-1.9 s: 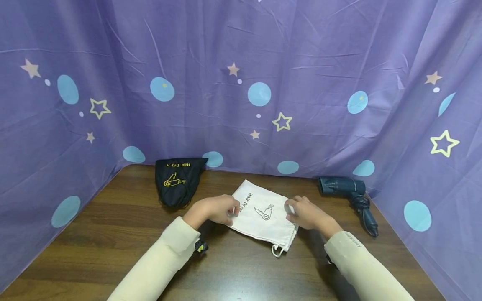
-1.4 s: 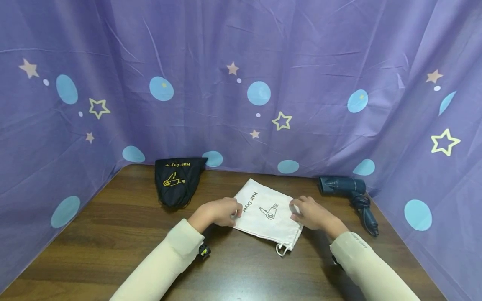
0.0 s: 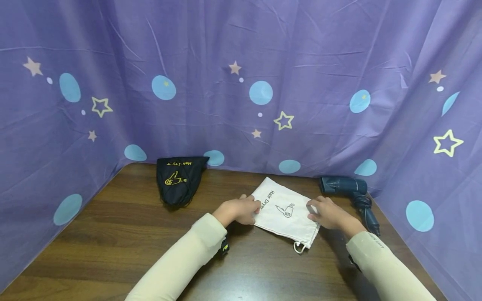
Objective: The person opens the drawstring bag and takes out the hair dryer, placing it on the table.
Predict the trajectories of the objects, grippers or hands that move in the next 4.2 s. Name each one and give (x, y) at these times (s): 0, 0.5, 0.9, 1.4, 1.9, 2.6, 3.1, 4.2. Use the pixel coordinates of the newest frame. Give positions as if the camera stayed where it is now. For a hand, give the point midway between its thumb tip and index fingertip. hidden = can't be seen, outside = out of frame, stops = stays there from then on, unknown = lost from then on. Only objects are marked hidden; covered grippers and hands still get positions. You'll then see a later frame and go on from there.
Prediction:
white drawstring bag: (284, 211) (292, 210) (297, 208) (301, 208) (304, 208) (306, 208) stops
left hand: (248, 218) (255, 216) (260, 213) (263, 211) (266, 209) (268, 207) (263, 201) (218, 182)
right hand: (302, 211) (309, 212) (314, 211) (319, 211) (322, 212) (324, 211) (327, 212) (328, 212)

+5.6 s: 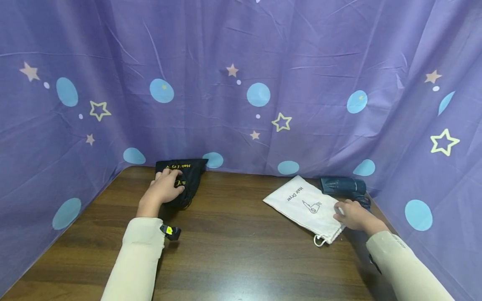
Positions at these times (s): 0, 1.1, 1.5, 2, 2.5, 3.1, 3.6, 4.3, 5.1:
black drawstring bag: (179, 181) (180, 181) (181, 183) (183, 184) (187, 185) (192, 186) (197, 188) (202, 190) (213, 193)
left hand: (178, 180) (180, 184) (183, 185) (187, 185) (192, 186) (199, 188) (205, 190) (210, 191) (222, 194)

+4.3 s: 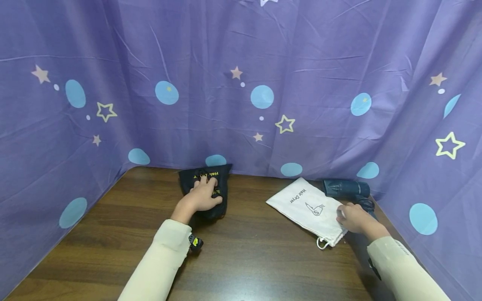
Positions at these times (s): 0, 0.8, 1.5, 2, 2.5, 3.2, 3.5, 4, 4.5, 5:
black drawstring bag: (206, 191) (216, 194) (228, 197) (232, 199) (235, 201) (238, 202) stops
left hand: (214, 192) (225, 195) (237, 198) (243, 200) (246, 203) (249, 205) (248, 204) (235, 197) (227, 203) (228, 204)
right hand: (333, 216) (333, 215) (333, 215) (323, 212) (304, 204) (275, 203) (264, 206) (254, 207) (247, 212) (244, 221)

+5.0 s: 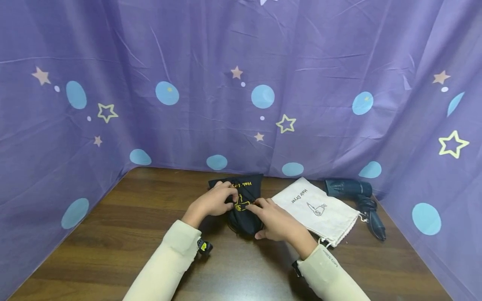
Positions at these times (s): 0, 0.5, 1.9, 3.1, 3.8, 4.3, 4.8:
black drawstring bag: (240, 202) (240, 202) (241, 193) (244, 194) stops
left hand: (229, 205) (230, 203) (228, 188) (236, 196) (237, 188) (235, 186) (239, 188)
right hand: (244, 221) (244, 220) (244, 199) (246, 193) (252, 189) stops

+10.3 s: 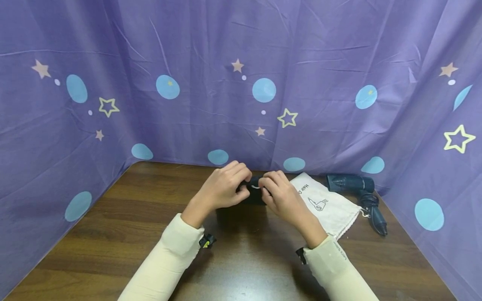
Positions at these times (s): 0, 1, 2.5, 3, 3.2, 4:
left hand: (239, 182) (235, 180) (228, 179) (228, 179) (227, 179) (221, 178)
right hand: (256, 186) (261, 183) (264, 185) (265, 186) (265, 186) (270, 183)

